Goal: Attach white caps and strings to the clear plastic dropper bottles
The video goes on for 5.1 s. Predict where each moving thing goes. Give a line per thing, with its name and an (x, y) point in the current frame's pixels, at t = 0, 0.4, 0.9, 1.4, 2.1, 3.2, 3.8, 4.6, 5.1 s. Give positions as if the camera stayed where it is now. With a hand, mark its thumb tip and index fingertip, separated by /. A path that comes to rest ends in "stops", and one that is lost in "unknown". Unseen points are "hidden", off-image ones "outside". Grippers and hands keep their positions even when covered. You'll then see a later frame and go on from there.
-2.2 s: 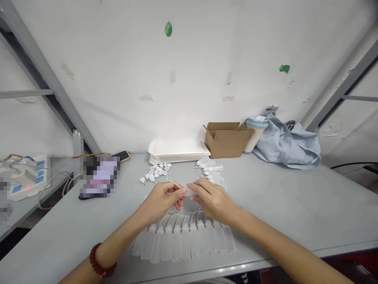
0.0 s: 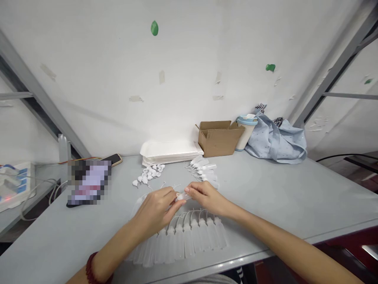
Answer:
clear plastic dropper bottle: (186, 195) (203, 171) (207, 174) (208, 175) (210, 177) hidden hidden hidden hidden
clear plastic dropper bottle: hidden (173, 203) (173, 203) (173, 203) (178, 201) (186, 188) (181, 194) (184, 199) (185, 199)
small white cap: hidden hidden hidden (147, 185) (148, 187) (173, 188) (173, 187) (176, 194) (178, 194)
left hand: (182, 199)/(175, 207) (141, 180)/(146, 179) (143, 184)/(149, 183) (143, 186)/(151, 186) (144, 186)/(152, 187) (175, 188)/(177, 186) (176, 185)/(177, 186) (178, 193)/(179, 197) (178, 192)/(178, 195)
right hand: (185, 188)/(195, 200) (198, 171)/(200, 170) (205, 172)/(207, 172) (197, 180)/(194, 181) (185, 205)/(176, 205) (187, 189)/(189, 188) (183, 199)/(188, 198) (184, 199)/(190, 198) (185, 196)/(190, 195)

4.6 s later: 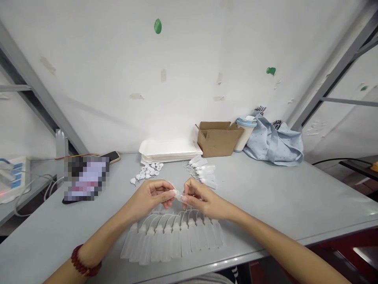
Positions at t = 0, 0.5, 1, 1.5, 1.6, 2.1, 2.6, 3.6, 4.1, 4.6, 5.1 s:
clear plastic dropper bottle: (182, 198) (183, 198) (183, 196) (185, 197) (185, 198) (183, 190) (185, 189) (184, 190) (187, 196) (185, 195) (204, 172)
left hand: (177, 192)/(177, 196) (177, 190)/(177, 193) (176, 189)/(180, 192) (177, 191)/(179, 196) (178, 193)/(180, 196) (176, 187)/(172, 200) (179, 193)/(177, 202) (179, 196)/(171, 210) (181, 193)/(175, 213) (182, 196)/(178, 213) (145, 175)/(150, 173)
right hand: (183, 198)/(188, 197) (184, 195)/(189, 194) (185, 193)/(189, 192) (185, 194)/(191, 195) (185, 196)/(190, 195) (183, 196)/(186, 187) (187, 187)/(187, 187) (187, 186)/(190, 187) (186, 197)/(182, 198) (185, 189)/(185, 200) (204, 172)/(205, 171)

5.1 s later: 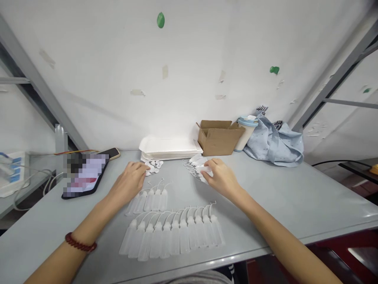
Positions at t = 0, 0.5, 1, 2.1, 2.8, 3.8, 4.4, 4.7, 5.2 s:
clear plastic dropper bottle: (164, 200) (164, 200) (168, 200) (177, 189) (178, 188) (184, 194) (181, 186) (181, 186) (183, 189)
small white cap: hidden (134, 179) (137, 182) (171, 179) (170, 182) (175, 195) (173, 188) (174, 186) (176, 190)
left hand: (145, 173)/(150, 170) (131, 177)/(135, 175) (136, 183)/(138, 184) (173, 178)/(175, 181) (171, 181)/(173, 180) (182, 198)/(181, 199) (178, 192)/(178, 189) (176, 183)/(176, 199) (178, 188)/(173, 208)
right hand: (204, 171)/(204, 170) (191, 184)/(186, 178) (171, 200)/(164, 201) (180, 190)/(185, 189) (182, 186)/(188, 187) (182, 180)/(185, 188) (185, 187)/(180, 187) (185, 188)/(179, 183) (186, 195)/(181, 188)

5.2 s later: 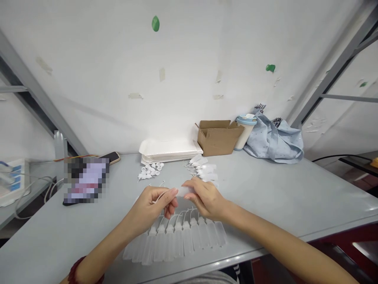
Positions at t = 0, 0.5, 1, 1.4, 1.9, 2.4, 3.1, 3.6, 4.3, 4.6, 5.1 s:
clear plastic dropper bottle: (185, 191) (182, 192) (185, 191) (183, 193) (207, 165) (207, 169) hidden hidden hidden hidden hidden
clear plastic dropper bottle: (158, 204) (158, 204) (158, 204) (158, 204) (158, 204) (158, 204) (161, 201) (176, 183) (181, 188) (179, 188) (178, 189)
small white cap: hidden hidden hidden hidden hidden hidden (144, 182) (163, 179) (171, 183) stops
left hand: (179, 190)/(175, 210) (175, 198)/(177, 201) (178, 191)/(171, 212) (176, 198)/(176, 201) (142, 173)/(146, 172) (149, 178)/(153, 177) (142, 182)/(148, 185) (166, 182)/(168, 177) (171, 183)/(171, 178) (172, 185)/(172, 181) (169, 181)/(170, 180)
right hand: (188, 196)/(182, 189) (185, 186)/(184, 195) (185, 191)/(182, 192) (182, 187)/(193, 197) (205, 162)/(205, 161) (177, 189)/(179, 195) (160, 202)/(172, 202) (178, 189)/(183, 185) (180, 189)/(182, 187) (179, 193)/(181, 190) (176, 193)/(182, 190)

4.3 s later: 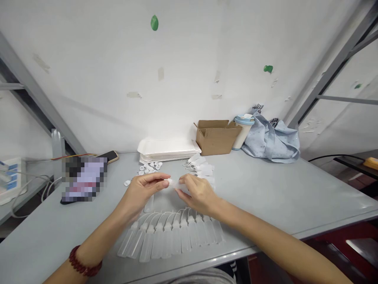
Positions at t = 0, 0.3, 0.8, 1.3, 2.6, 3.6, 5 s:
small white cap: (169, 181) (169, 182) (168, 182) (168, 182) (167, 185) (171, 185) (169, 191)
left hand: (169, 182)/(169, 177) (170, 183)/(170, 180) (167, 180)/(168, 178) (169, 183)/(171, 187) (171, 187)/(171, 191) (173, 185)/(172, 197) (172, 186)/(162, 205)
right hand: (178, 188)/(180, 186) (176, 192)/(179, 189) (173, 191)/(180, 189) (177, 191)/(179, 187) (177, 191)/(178, 187) (179, 179)/(183, 186) (176, 198)/(174, 192)

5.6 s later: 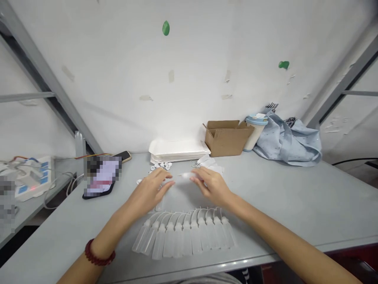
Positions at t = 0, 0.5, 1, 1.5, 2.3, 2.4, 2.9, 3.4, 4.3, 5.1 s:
clear plastic dropper bottle: (190, 176) (206, 163) (213, 169) hidden hidden hidden hidden hidden hidden hidden
clear plastic dropper bottle: hidden (160, 201) (160, 201) (188, 182) (187, 189) (187, 189) (188, 188) (184, 193) (184, 194) (188, 198)
small white cap: hidden hidden (145, 183) (161, 180) (179, 179) (179, 179) (181, 180) (179, 184) (178, 185) (179, 187)
left hand: (171, 182)/(172, 180) (142, 181)/(142, 182) (140, 186)/(145, 183) (163, 178)/(161, 179) (181, 179)/(171, 180) (180, 178)/(171, 179) (181, 181)/(175, 180) (179, 184)/(169, 176) (178, 182)/(178, 186) (180, 189)/(188, 188)
right hand: (192, 177)/(190, 176) (204, 164)/(201, 161) (158, 201)/(166, 205) (187, 186)/(193, 189) (190, 192)/(193, 192) (189, 192)/(193, 193) (190, 192)/(194, 193) (184, 202)/(193, 198) (185, 205)/(191, 199) (190, 197)/(196, 201)

